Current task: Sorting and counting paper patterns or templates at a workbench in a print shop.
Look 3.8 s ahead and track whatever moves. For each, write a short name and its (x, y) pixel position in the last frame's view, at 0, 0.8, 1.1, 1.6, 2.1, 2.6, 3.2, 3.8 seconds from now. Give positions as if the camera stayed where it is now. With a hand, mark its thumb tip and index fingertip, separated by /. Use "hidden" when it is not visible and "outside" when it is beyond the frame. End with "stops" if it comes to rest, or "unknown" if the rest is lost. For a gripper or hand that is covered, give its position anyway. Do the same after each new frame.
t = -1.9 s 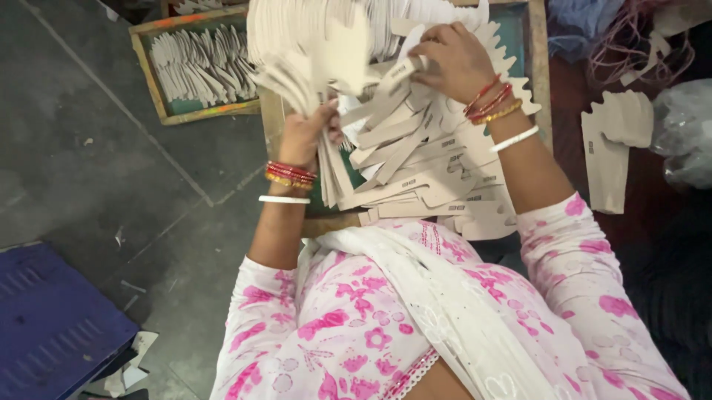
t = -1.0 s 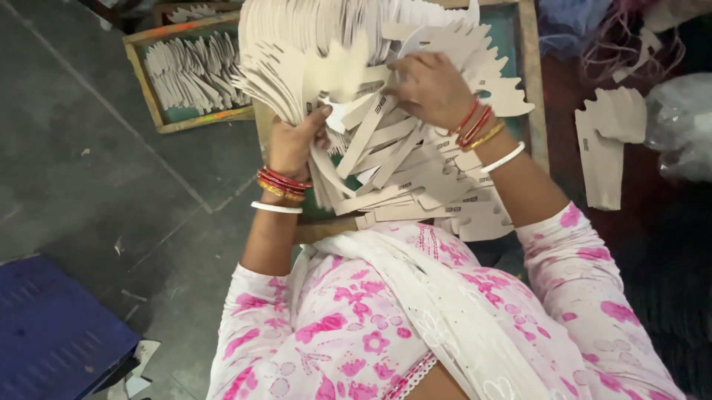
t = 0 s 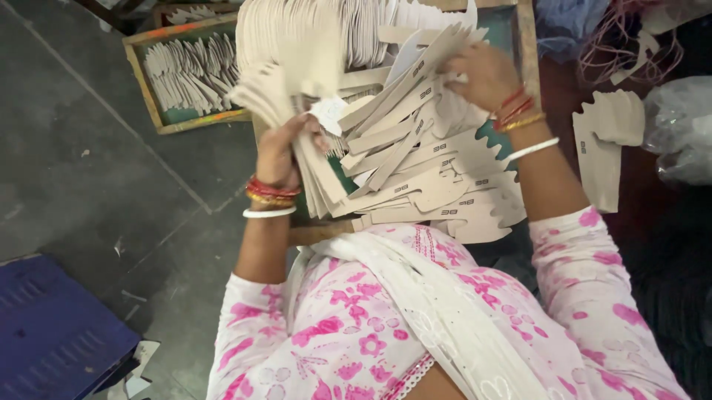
thick bundle of beige templates: (291, 117) (293, 105) (365, 105) (291, 126) (364, 119) (293, 102) (336, 96) (302, 103)
left hand: (306, 120)/(314, 119) (327, 122)/(325, 117) (392, 136)/(384, 135) (311, 135)/(310, 134) (383, 150)/(373, 123) (318, 117)/(317, 112) (357, 128)/(361, 121) (330, 118)/(328, 113)
right hand: (443, 84)/(443, 75) (465, 83)/(466, 77) (415, 121)/(414, 117) (442, 126)/(441, 111) (394, 124)/(392, 118) (432, 105)/(435, 95) (433, 101)/(432, 80) (432, 119)/(430, 111)

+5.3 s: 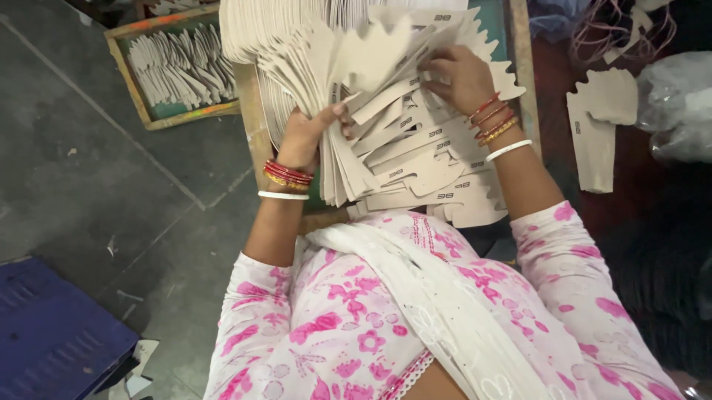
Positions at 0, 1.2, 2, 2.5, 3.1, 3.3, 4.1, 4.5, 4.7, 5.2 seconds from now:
thick bundle of beige templates: (317, 94) (314, 94) (278, 99) (370, 93) (303, 94) (304, 90) (316, 106) (300, 103) (312, 106) (313, 105)
beige notched template: hidden hidden hidden hidden hidden hidden hidden (474, 159) (445, 163) (425, 156)
left hand: (344, 111)/(343, 104) (335, 111)/(338, 107) (299, 116)/(301, 105) (390, 125)/(394, 118) (323, 105)/(326, 100) (323, 103)/(329, 103) (336, 118)/(337, 117) (318, 121)/(321, 121) (331, 123)/(332, 121) (330, 122)/(330, 120)
right hand: (424, 85)/(422, 71) (428, 126)/(419, 108) (461, 129)/(463, 119) (423, 103)/(428, 80) (415, 172)/(413, 152) (418, 164)/(415, 148) (413, 144)/(417, 136) (473, 140)/(475, 129) (453, 171)/(451, 154) (437, 160)/(434, 143)

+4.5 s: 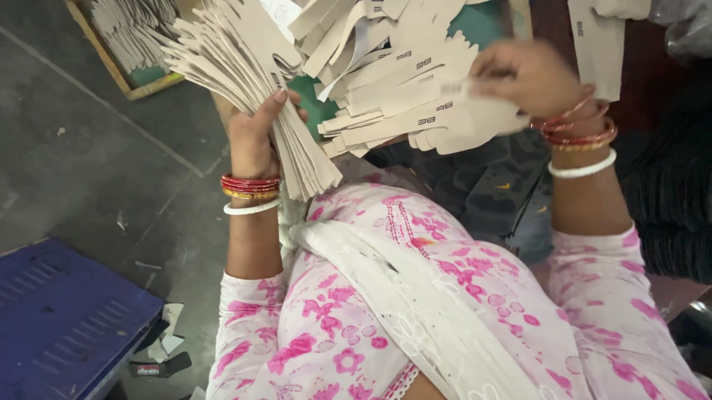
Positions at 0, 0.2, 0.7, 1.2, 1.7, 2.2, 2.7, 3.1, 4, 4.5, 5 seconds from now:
thick bundle of beige templates: (254, 76) (270, 77) (270, 76) (254, 68) (357, 77) (361, 59) (410, 45) (460, 26) (412, 60) (397, 52) (416, 49)
beige notched template: (473, 111) (440, 117) (415, 112) (420, 146) (394, 129) (397, 5) hidden hidden hidden hidden hidden
left hand: (279, 95)/(285, 93) (296, 95)/(298, 89) (294, 93)/(295, 89) (287, 97)/(284, 87) (386, 117)/(375, 84) (386, 91)/(395, 70) (430, 127)/(422, 87) (404, 103)/(333, 12) (390, 88)/(379, 27) (373, 80)/(346, 14) (420, 76)/outside
right hand: (471, 88)/(473, 73) (450, 124)/(446, 105) (430, 115)/(425, 95) (445, 130)/(440, 122) (401, 97)/(393, 94) (434, 44)/outside (440, 67)/(408, 32) (419, 74)/(418, 25) (402, 98)/(396, 4) (406, 78)/(391, 19) (400, 73)/(402, 19)

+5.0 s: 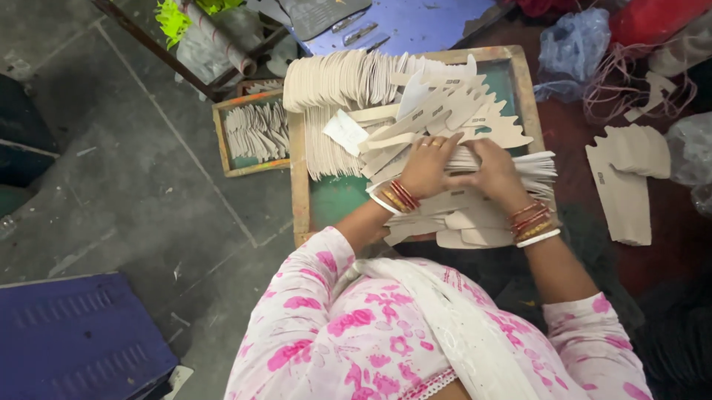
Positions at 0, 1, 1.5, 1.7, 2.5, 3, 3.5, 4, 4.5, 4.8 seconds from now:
thick bundle of beige templates: (473, 163) (461, 157) (459, 159) (461, 177) (470, 175) (496, 172) (547, 187) (616, 207) (635, 215) (640, 215)
left hand: (473, 181)/(459, 127) (453, 174)/(453, 134) (434, 174)/(442, 144) (432, 187)/(447, 157) (422, 187)/(435, 154) (448, 186)/(455, 148) (490, 186)/(521, 165) (477, 188)/(488, 146) (414, 186)/(412, 152) (411, 185)/(408, 161)
right hand: (455, 178)/(465, 143) (466, 169)/(461, 122) (465, 194)/(466, 137) (474, 195)/(472, 158) (486, 198)/(494, 168) (496, 196)/(514, 160) (509, 212)/(522, 178) (574, 209)/(605, 199) (584, 205)/(624, 195) (534, 167)/(553, 149)

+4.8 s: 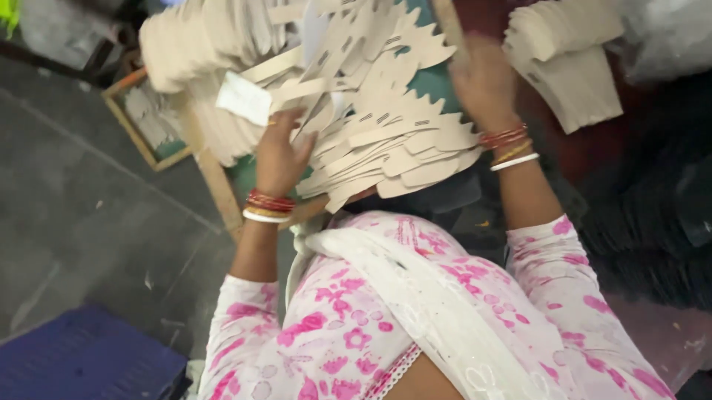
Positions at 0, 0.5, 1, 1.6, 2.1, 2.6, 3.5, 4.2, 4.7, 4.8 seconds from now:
thin bundle of beige templates: hidden hidden hidden hidden hidden (332, 90) (348, 90) (275, 86) (305, 128) (307, 127)
left hand: (315, 136)/(302, 110) (302, 150)/(296, 133) (285, 155)/(281, 137) (230, 147)/(225, 135) (211, 123)/(214, 110) (245, 114)/(245, 102) (356, 103)/(343, 84) (291, 103)/(306, 95) (318, 166)/(325, 155) (312, 155)/(320, 161)
right hand: (454, 69)/(468, 41) (370, 98)/(355, 87) (434, 46)/(432, 34) (412, 87)/(405, 70) (382, 101)/(377, 93) (348, 68)/(342, 55) (360, 91)/(350, 85) (306, 120)/(309, 99) (304, 126)/(291, 93) (310, 115)/(296, 71)

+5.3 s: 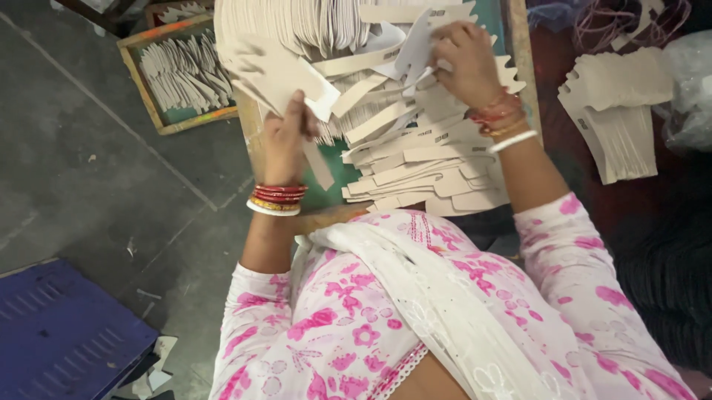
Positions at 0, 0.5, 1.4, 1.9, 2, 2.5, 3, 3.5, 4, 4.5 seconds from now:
thin bundle of beige templates: (284, 89) (376, 70) (275, 57) (367, 67) (361, 73) (371, 92) (270, 64) (314, 66) (278, 85) (262, 54)
beige template with white back: hidden hidden (451, 62) (389, 81) (379, 73) (374, 86) hidden hidden hidden hidden
beige template marked 38: (432, 13) (432, 13) (432, 13) (432, 13) (432, 13) (432, 13) (432, 13) (432, 13) (438, 13) (440, 78)
left hand: (297, 95)/(309, 111) (398, 122)/(377, 87) (302, 78)/(307, 103) (396, 123)/(385, 95) (386, 130)/(384, 117) (360, 127)/(385, 122) (280, 80)/(289, 105) (332, 119)/(335, 95) (297, 99)/(305, 116) (277, 63)/(288, 86)
right hand: (436, 72)/(431, 57) (410, 95)/(404, 94) (463, 38)/(466, 19) (420, 51)/(392, 52) (414, 58)/(386, 50) (392, 61)/(411, 59) (412, 53)/(410, 45) (406, 163)/(399, 161) (468, 18)/(470, 5) (420, 68)/(410, 44)

